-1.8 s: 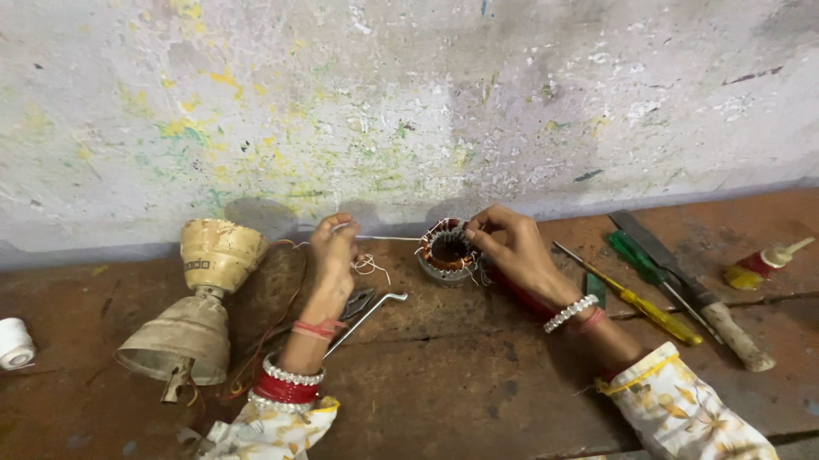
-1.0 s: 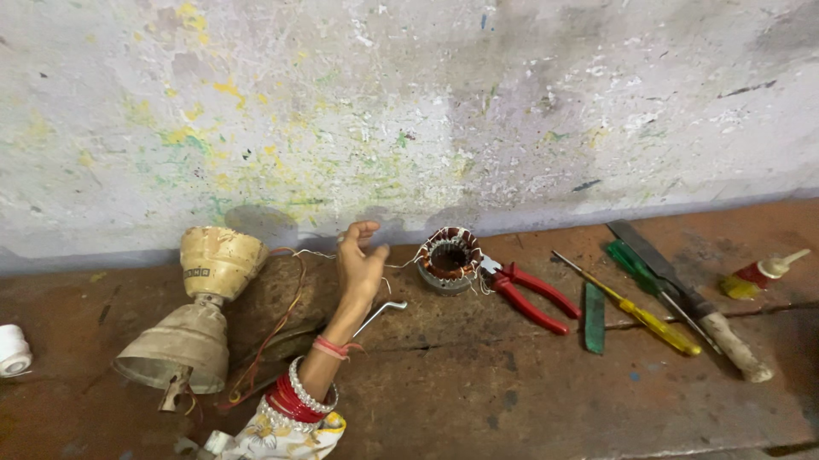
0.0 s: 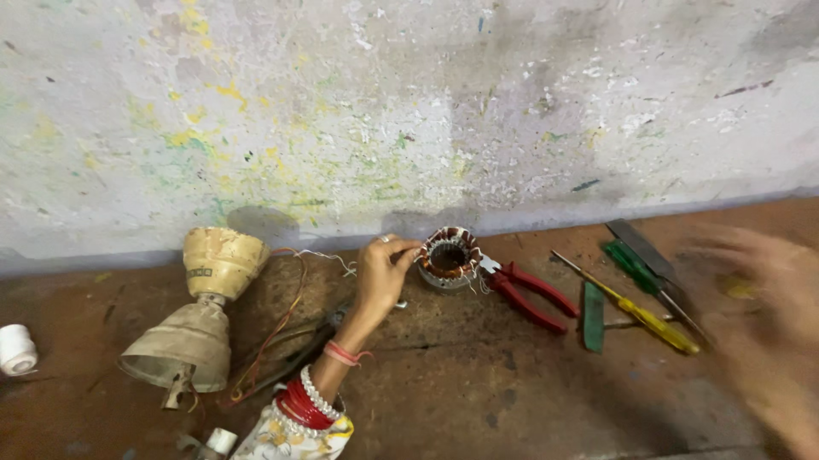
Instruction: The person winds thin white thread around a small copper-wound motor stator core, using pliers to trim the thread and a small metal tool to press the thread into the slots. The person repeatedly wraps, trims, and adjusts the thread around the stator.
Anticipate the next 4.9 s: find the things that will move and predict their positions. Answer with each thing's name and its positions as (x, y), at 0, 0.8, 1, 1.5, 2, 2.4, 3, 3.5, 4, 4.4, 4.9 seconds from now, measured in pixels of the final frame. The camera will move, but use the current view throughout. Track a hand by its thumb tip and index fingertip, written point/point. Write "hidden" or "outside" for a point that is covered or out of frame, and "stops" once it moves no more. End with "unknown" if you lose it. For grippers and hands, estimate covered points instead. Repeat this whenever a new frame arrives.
length of thin white thread: (354, 267) (417, 255) (420, 255) (421, 252) (424, 257) (423, 256) (425, 259) (424, 254) (400, 276) (418, 260) (419, 259)
left hand: (416, 252)/(418, 246) (418, 256)/(418, 244) (419, 263)/(419, 253) (416, 251)/(419, 243) (419, 254)/(422, 246) (419, 256)/(419, 250) (411, 262)/(415, 249) (421, 252)/(422, 253) (378, 244)/(378, 268) (418, 266)/(414, 257) (412, 263)/(407, 262)
right hand: (645, 272)/(642, 245) (438, 250)/(427, 243) (437, 251)/(428, 243) (440, 249)/(431, 237) stops

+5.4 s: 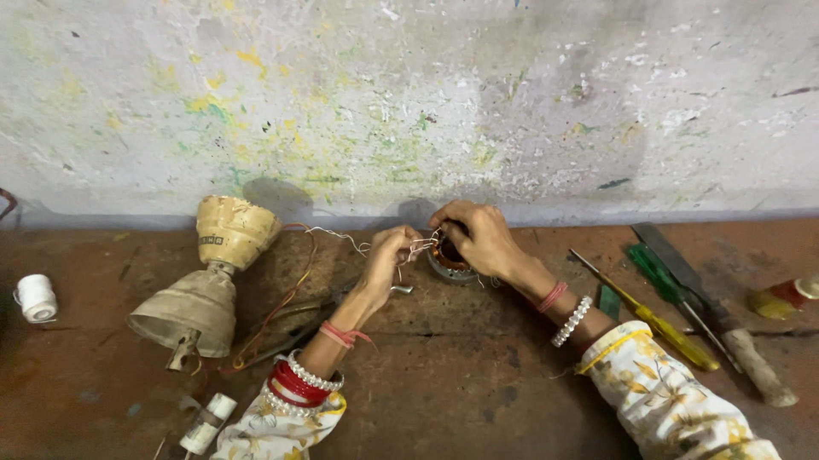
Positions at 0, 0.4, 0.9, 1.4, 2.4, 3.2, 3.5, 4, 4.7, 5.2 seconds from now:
length of thin white thread: (415, 247) (413, 241) (400, 254) (430, 244) (431, 243) (432, 243) (428, 243) (405, 242) (432, 240) (405, 255)
left hand: (408, 239)/(417, 247) (404, 237)/(409, 240) (368, 219)/(365, 219) (426, 244)/(427, 234) (426, 242)/(426, 236) (424, 244)/(425, 240) (417, 244)/(422, 249) (392, 220)/(383, 208) (432, 231)/(436, 224) (431, 234)/(426, 231)

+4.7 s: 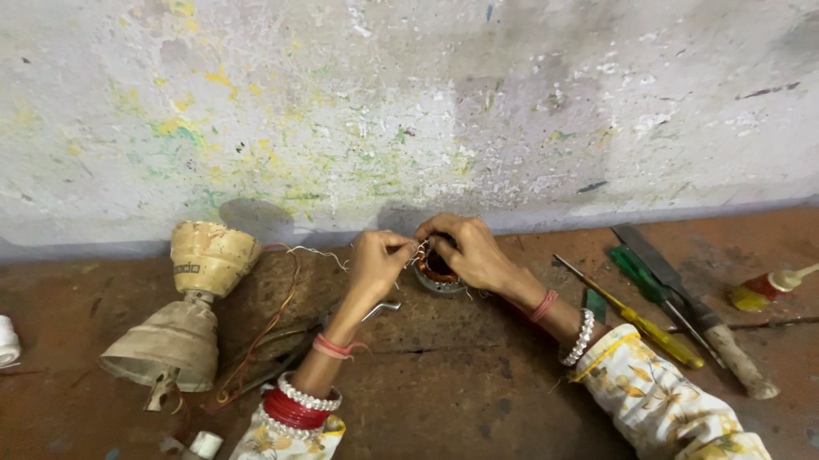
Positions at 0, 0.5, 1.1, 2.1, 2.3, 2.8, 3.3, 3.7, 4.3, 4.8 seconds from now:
length of thin white thread: (415, 254) (388, 271) (377, 267) (376, 275) (417, 254) (385, 279) (387, 280) (382, 279) (403, 276) (388, 280)
left hand: (415, 246)/(417, 238) (413, 248)/(408, 246) (413, 243)/(415, 242) (397, 231)/(400, 229) (407, 249)/(407, 248) (407, 251)/(405, 247) (406, 268)/(411, 267) (399, 266)/(394, 263) (406, 251)/(409, 251) (401, 258)/(405, 259)

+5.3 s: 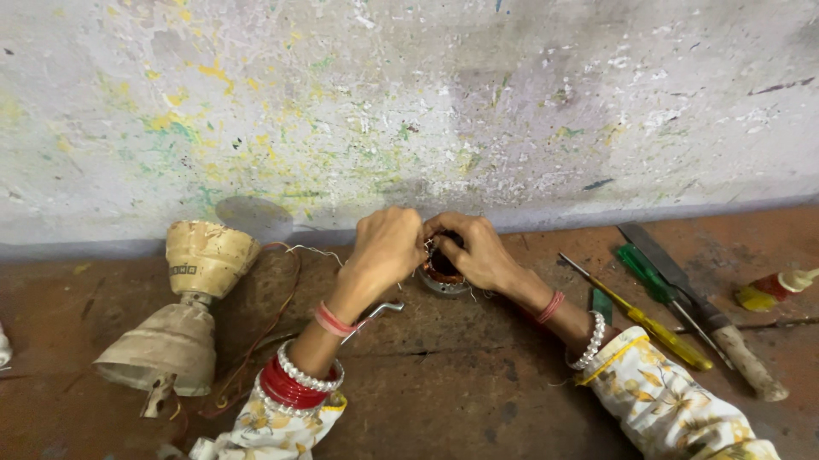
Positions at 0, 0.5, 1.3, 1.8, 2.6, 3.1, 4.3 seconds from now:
length of thin white thread: (425, 248) (396, 280) (387, 277) (382, 277) (379, 277) (378, 276) (352, 266)
left hand: (410, 247)/(413, 249) (416, 252)/(417, 252) (420, 243)/(404, 253) (418, 246)/(419, 240) (411, 247)/(412, 246) (420, 223)/(419, 227) (405, 237)/(413, 240)
right hand: (444, 242)/(428, 233) (446, 242)/(429, 232) (445, 242)/(428, 233) (448, 241)/(428, 223) (428, 254)/(424, 243) (446, 219)/(444, 233) (443, 228)/(437, 220)

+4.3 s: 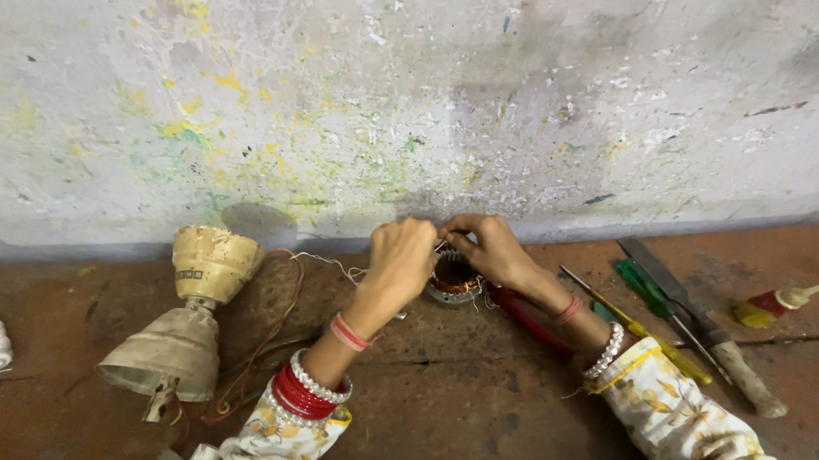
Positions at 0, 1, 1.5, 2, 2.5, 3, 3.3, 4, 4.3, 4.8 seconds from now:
length of thin white thread: (358, 273) (382, 284) (380, 283) (393, 211) (357, 272) (362, 272) (390, 283) (392, 245) (388, 243) (386, 268)
left hand: (411, 246)/(419, 249) (425, 249)/(425, 246) (417, 223)/(418, 230) (361, 167)/(364, 182) (447, 242)/(435, 240) (439, 233)/(436, 240) (436, 222)/(432, 226) (402, 209)/(411, 204) (394, 218)/(394, 211) (402, 207)/(403, 200)

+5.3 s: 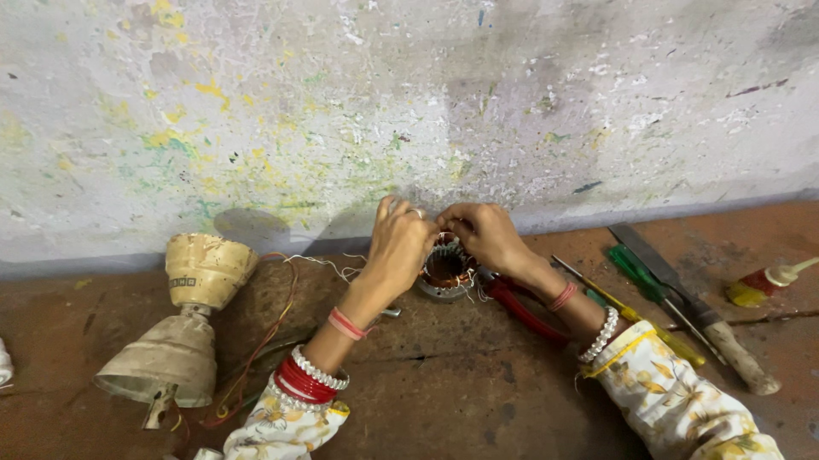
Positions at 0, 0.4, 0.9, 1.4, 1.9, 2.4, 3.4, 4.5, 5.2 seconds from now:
length of thin white thread: (351, 271) (348, 271) (349, 271) (350, 271) (391, 286) (367, 289) (389, 285) (412, 266) (412, 263)
left hand: (430, 234)/(432, 233) (420, 217)/(427, 208) (428, 234)/(431, 229) (433, 230)/(434, 223) (428, 236)/(424, 237) (412, 268)/(405, 273) (409, 262)/(422, 253) (407, 263)/(407, 263) (403, 263)/(406, 266)
right hand: (452, 228)/(442, 223) (452, 226)/(441, 221) (447, 224)/(439, 219) (449, 226)/(442, 217) (456, 251)/(481, 247) (440, 255)/(432, 239) (444, 238)/(433, 232) (437, 268)/(426, 261) (436, 266)/(424, 256)

